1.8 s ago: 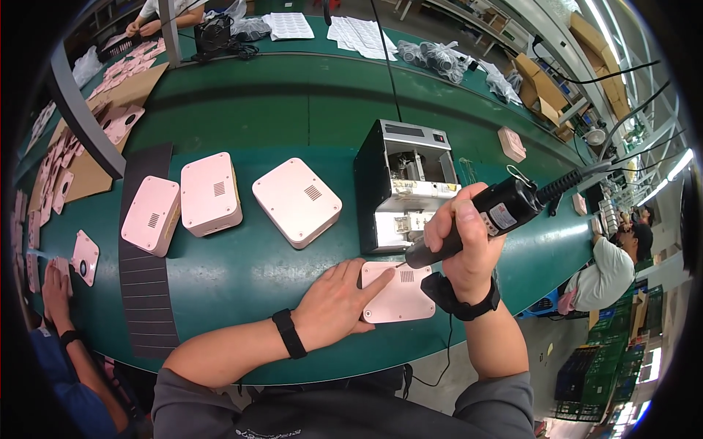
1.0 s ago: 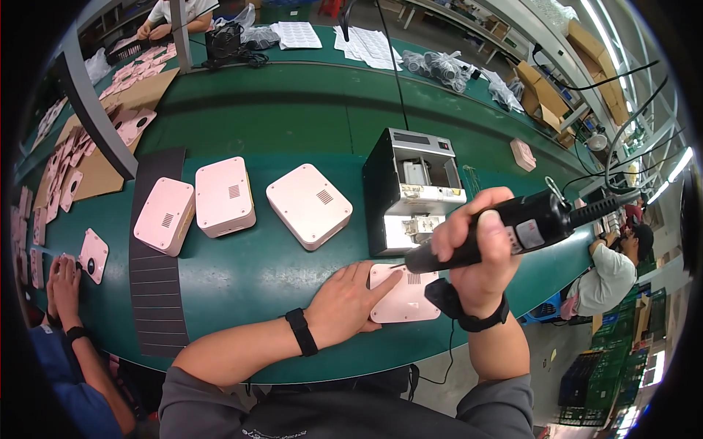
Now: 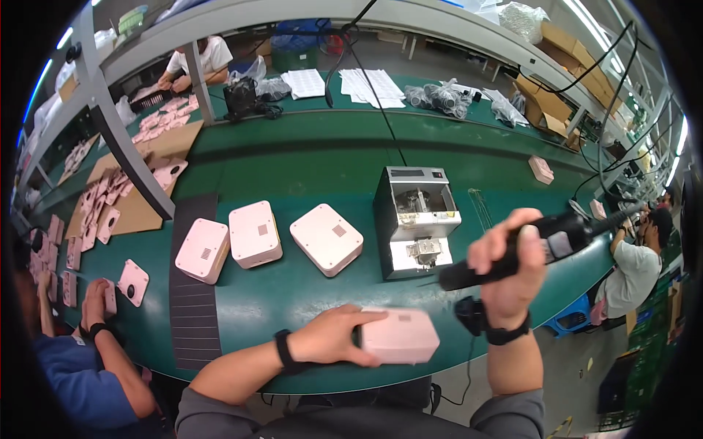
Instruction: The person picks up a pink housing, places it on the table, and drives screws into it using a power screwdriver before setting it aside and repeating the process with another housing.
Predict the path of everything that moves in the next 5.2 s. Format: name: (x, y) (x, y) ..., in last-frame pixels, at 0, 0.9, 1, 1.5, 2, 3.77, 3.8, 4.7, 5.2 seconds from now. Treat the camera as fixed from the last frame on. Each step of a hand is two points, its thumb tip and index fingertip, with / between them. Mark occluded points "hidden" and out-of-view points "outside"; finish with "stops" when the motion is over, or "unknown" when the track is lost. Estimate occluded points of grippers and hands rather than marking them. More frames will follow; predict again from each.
black power screwdriver: (516, 251) (529, 284) (527, 281) (524, 269) (508, 255) (496, 237) (495, 236) (486, 222) (502, 209)
pink plastic housing: (399, 336) (485, 160) stops
pink plastic housing: (326, 238) (326, 238) (331, 242) (357, 309) (403, 318) stops
left hand: (368, 362)/(385, 314) (335, 177)/(323, 182) (344, 216)/(322, 197) (361, 350)/(361, 303) (387, 351)/(403, 306) (383, 344)/(402, 298) (383, 344)/(402, 298) (380, 347)/(400, 300) (379, 349)/(400, 299)
right hand: (527, 225)/(513, 222) (537, 265)/(531, 269) (537, 262)/(530, 266) (527, 248)/(522, 255) (499, 238)/(499, 240) (500, 215)/(492, 211) (499, 214)/(491, 210) (476, 199)/(472, 200) (503, 176)/(493, 182)

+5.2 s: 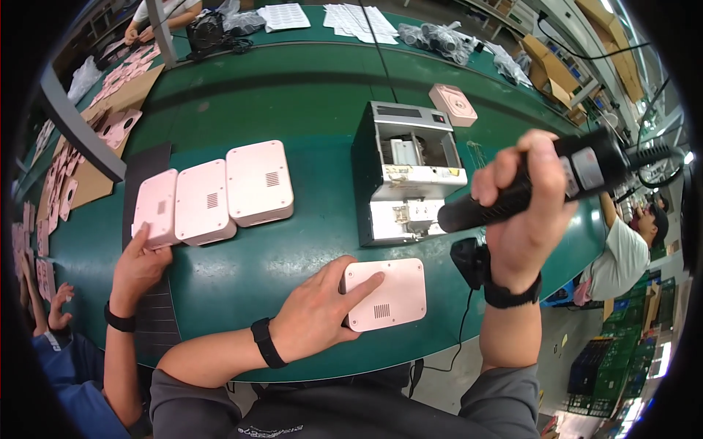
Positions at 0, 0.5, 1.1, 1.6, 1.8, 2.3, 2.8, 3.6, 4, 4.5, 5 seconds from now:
black power screwdriver: (533, 184) (528, 229) (513, 247) (505, 240) (503, 245) (520, 196) (501, 205) (505, 224) (483, 229) (470, 234) (507, 234)
right hand: (542, 139)/(523, 143) (532, 195)/(513, 194) (514, 230)/(504, 224) (493, 215)/(491, 212) (493, 223)/(490, 217) (518, 171)/(505, 164) (495, 176)/(484, 179) (513, 205)/(495, 190) (490, 218)/(472, 197) (474, 229)/(462, 208) (520, 212)/(502, 195)

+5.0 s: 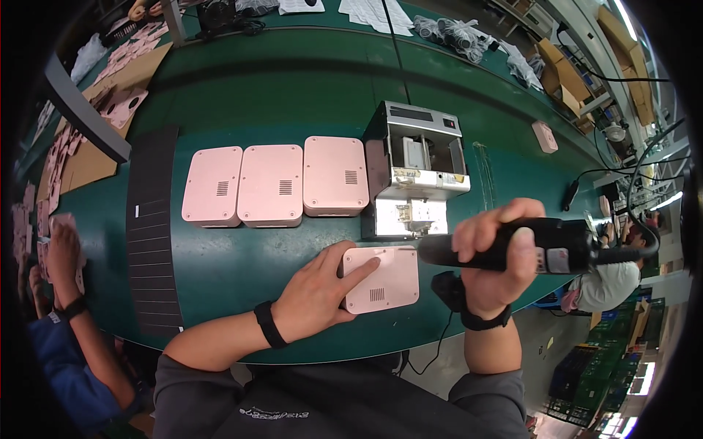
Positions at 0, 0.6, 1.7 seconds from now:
black power screwdriver: (505, 247) (505, 241) (534, 241)
pink plastic housing: (379, 279) (406, 276) (377, 275)
left hand: (353, 309)/(377, 261) (375, 306)/(402, 258) (352, 306)/(373, 259)
right hand: (521, 230)/(505, 209) (531, 223)/(507, 204) (549, 223)/(535, 202)

